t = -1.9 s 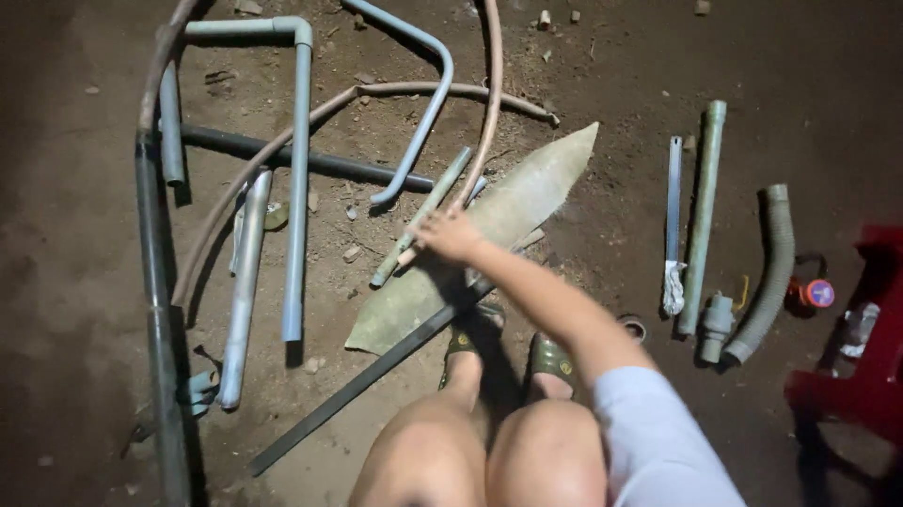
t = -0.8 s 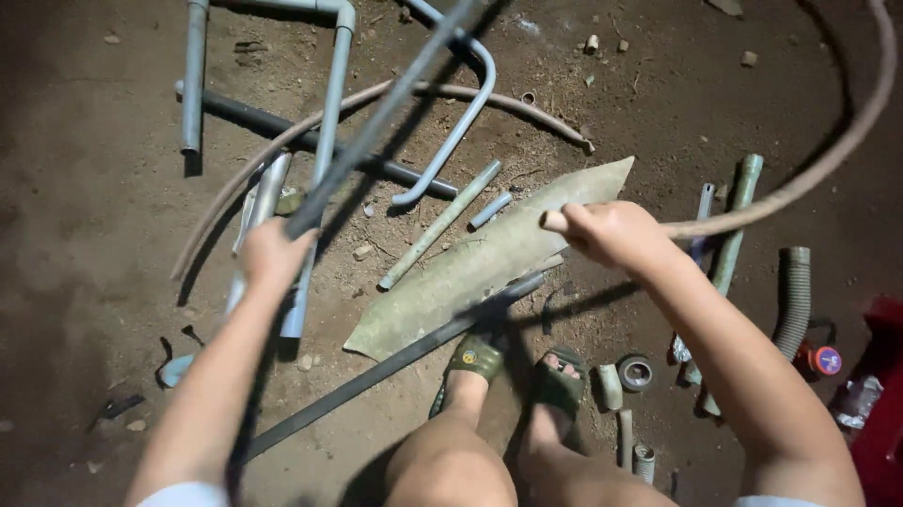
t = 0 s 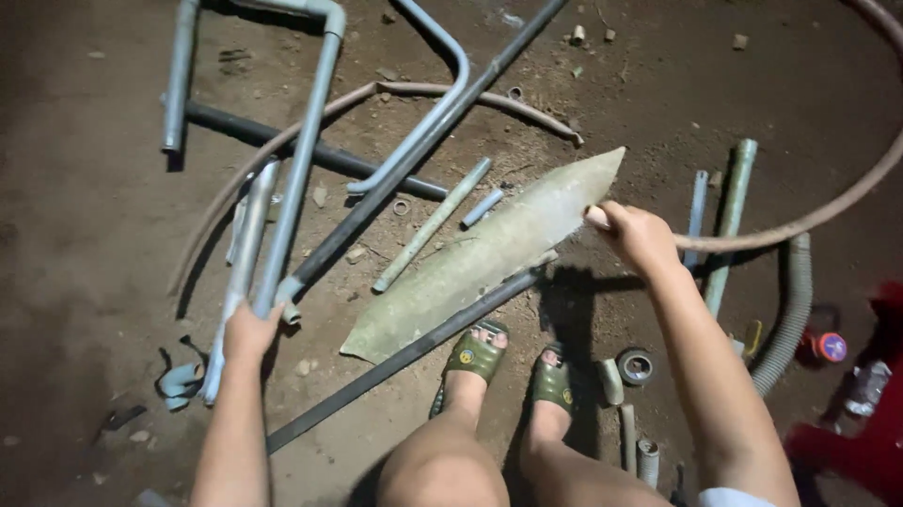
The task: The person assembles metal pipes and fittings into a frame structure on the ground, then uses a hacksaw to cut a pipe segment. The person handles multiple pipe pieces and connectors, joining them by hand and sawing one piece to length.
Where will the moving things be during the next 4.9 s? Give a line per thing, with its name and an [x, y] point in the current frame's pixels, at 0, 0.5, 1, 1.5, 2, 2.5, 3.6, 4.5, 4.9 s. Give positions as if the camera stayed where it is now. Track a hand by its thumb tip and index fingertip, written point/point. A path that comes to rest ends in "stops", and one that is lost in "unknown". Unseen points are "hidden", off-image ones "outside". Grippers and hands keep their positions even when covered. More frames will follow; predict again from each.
long curved tan hose: [854, 193] [799, 223] [829, 239] [873, 254] [850, 277] [749, 316] [774, 315] [898, 270] [879, 266]
gray L-shaped jointed pipe: [313, 120] [346, 111] [399, 109] [368, 108] [357, 120] [405, 138] [383, 106] [593, 157] [606, 197]
short gray pipe with elbow: [179, 77] [200, 80] [260, 133] [251, 177] [257, 203] [243, 196] [247, 177] [417, 228] [443, 233]
left hand: [286, 302]/[250, 303] [337, 244]/[361, 263] [480, 199]/[471, 219] [493, 198]/[500, 233] [493, 207]/[501, 230] [510, 210]/[510, 230] [258, 170]/[278, 192] [463, 229]/[462, 246] [488, 237]/[487, 253]
right hand: [599, 230]/[602, 215] [591, 244]/[592, 225] [559, 283]/[562, 260] [536, 301]/[547, 282] [545, 297]/[560, 238] [548, 287]/[563, 234] [567, 324]/[584, 321] [548, 316]/[556, 302] [547, 322]/[558, 310]

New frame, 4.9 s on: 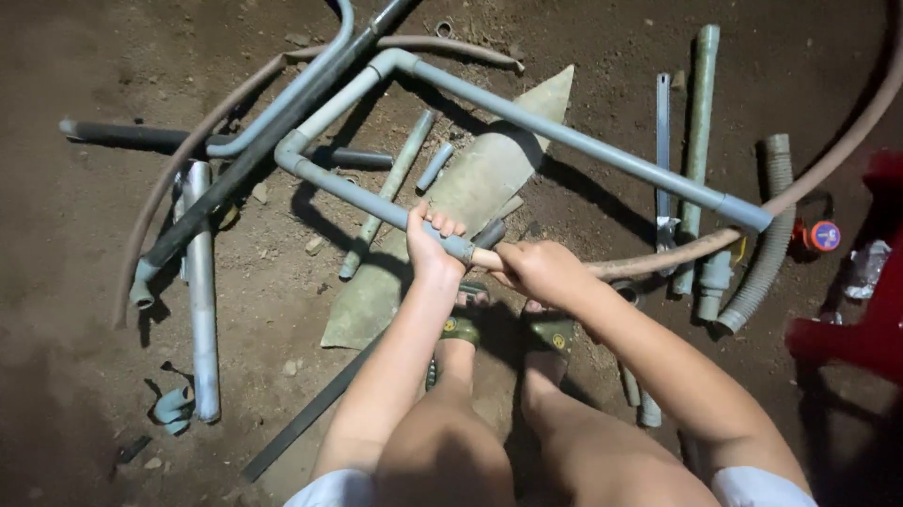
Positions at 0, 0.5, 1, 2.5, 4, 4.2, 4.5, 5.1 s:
long curved tan hose: [840, 151] [821, 180] [815, 183] [821, 189] [813, 105] [825, 88] [819, 106] [787, 154]
long dark pipe with elbow fitting: [265, 144] [265, 144] [265, 144] [265, 144] [265, 144] [265, 144] [316, 141] [374, 152]
gray L-shaped jointed pipe: [543, 127] [521, 109] [521, 113] [534, 115] [560, 53] [576, 52] [597, 52] [589, 53]
short gray pipe with elbow: [374, 206] [379, 206] [380, 206] [389, 212] [485, 203] [498, 204] [515, 204] [487, 197]
left hand: [421, 200]/[424, 217] [418, 202]/[435, 225] [424, 204]/[437, 224] [444, 203]/[446, 228] [395, 228]/[399, 236] [335, 237]/[325, 237] [253, 298]/[216, 286] [290, 343]/[283, 338]
right hand: [500, 277]/[510, 262] [504, 272]/[513, 263] [495, 263]/[505, 257] [521, 276]/[548, 267] [631, 183]/[631, 183] [657, 176]/[654, 174] [636, 184]/[634, 164] [510, 204]/[523, 199]

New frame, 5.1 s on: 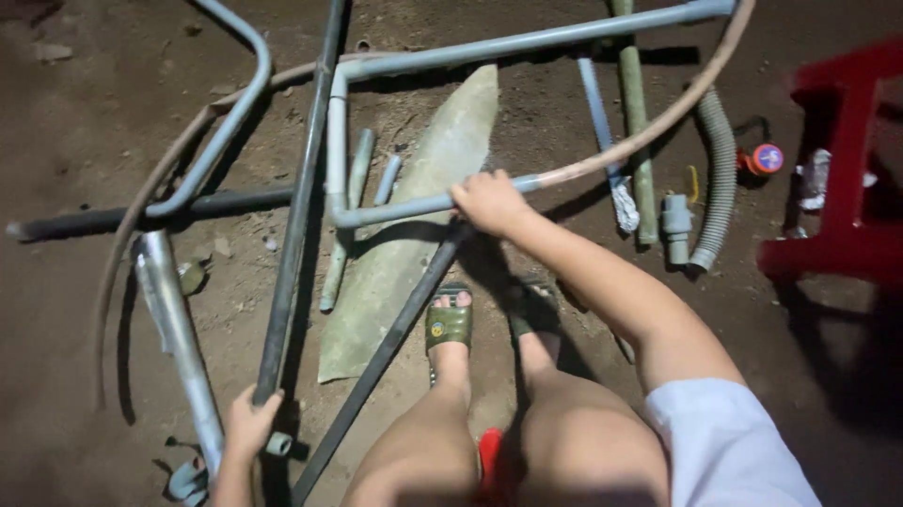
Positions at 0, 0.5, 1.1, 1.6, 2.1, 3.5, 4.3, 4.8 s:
long curved tan hose: [691, 99] [690, 101] [684, 81] [682, 76] [672, 109] [640, 89] [670, 23] [703, 45]
long dark pipe with elbow fitting: [303, 190] [323, 184] [243, 164] [174, 195] [206, 158] [206, 158] [156, 182] [232, 171]
gray L-shaped jointed pipe: [494, 46] [497, 62] [476, 88] [468, 94] [460, 76] [472, 33] [443, 46] [460, 35]
short gray pipe with elbow: [435, 204] [434, 209] [470, 256] [479, 262] [429, 235] [418, 179] [409, 192] [489, 229]
left hand: [277, 396]/[270, 393] [323, 376]/[307, 379] [238, 287]/[216, 294] [133, 342]/[106, 352] [292, 315]/[273, 324] [399, 300]/[380, 287] [124, 322]/[82, 322] [180, 320]/[166, 323]
right hand: [457, 205]/[468, 198] [456, 211]/[464, 200] [501, 244]/[494, 229] [503, 252]/[504, 242] [447, 236]/[459, 224] [576, 190]/[589, 169] [505, 155]/[498, 161] [597, 171]/[567, 177]

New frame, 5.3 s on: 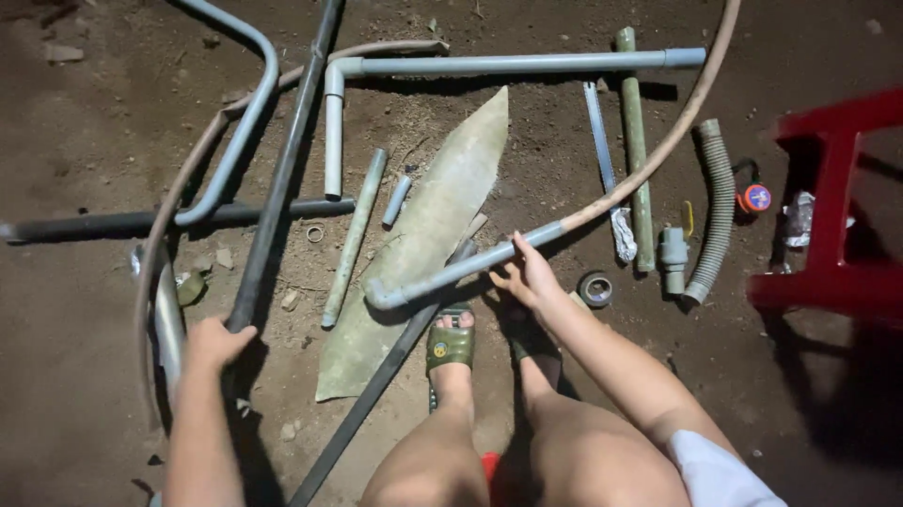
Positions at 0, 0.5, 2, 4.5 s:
long curved tan hose: [686, 120] [821, 58] hidden hidden
long dark pipe with elbow fitting: [286, 162] [321, 182] [302, 143] [274, 188]
short gray pipe with elbow: [468, 266] [665, 225] [676, 136] [603, 128]
greenish straight pipe with flared end: [635, 148] [635, 148] [635, 148] [495, 177]
left hand: [253, 329]/[236, 333] [310, 361]/[305, 382] [340, 277]/[320, 261] [339, 376]/[328, 338]
right hand: [517, 228]/[514, 237] [703, 154]/[703, 149] [645, 182]/[663, 168] [455, 311]/[467, 305]

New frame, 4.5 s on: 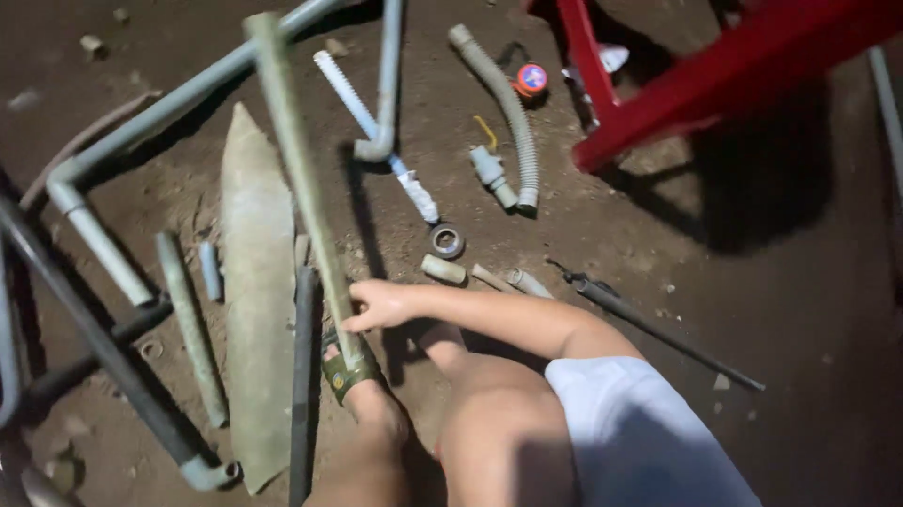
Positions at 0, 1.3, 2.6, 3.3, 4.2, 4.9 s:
greenish straight pipe with flared end: [306, 190] [276, 409] [237, 371] stops
hacksaw blade with wrapped handle: [375, 137] [375, 137] [214, 229] [166, 232] [170, 245] [192, 252]
left hand: [259, 473]/[219, 449] [291, 409]/[269, 396] [274, 322]/[238, 315] [271, 317]/[243, 307] stops
right hand: [345, 337]/[360, 320] [465, 193]/[475, 186] [336, 262]/[341, 260] [296, 248]/[306, 244] [299, 265]/[313, 262] [312, 265]/[328, 260]

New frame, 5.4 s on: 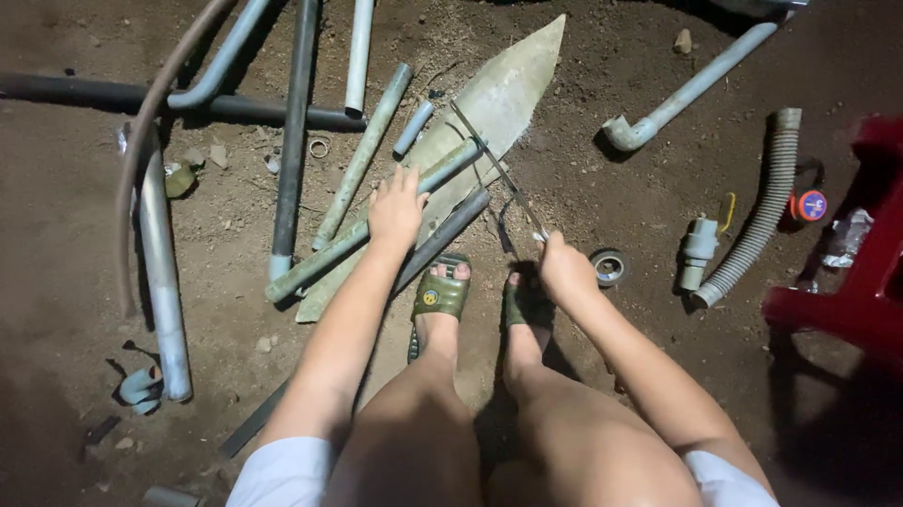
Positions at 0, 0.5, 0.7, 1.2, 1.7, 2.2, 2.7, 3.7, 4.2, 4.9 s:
hacksaw blade with wrapped handle: [498, 169] [493, 163] [505, 173] [510, 184] [487, 151] [476, 135] [475, 134] [476, 139] [493, 164] [459, 110]
right hand: [540, 248]/[551, 252] [538, 247]/[542, 250] [551, 251]/[556, 252] [559, 266]/[560, 264] [539, 228]/[537, 228] [519, 207]/[519, 209] [518, 210]/[518, 210] [524, 225]/[522, 225] [535, 248]/[539, 234] [507, 197]/[508, 199]

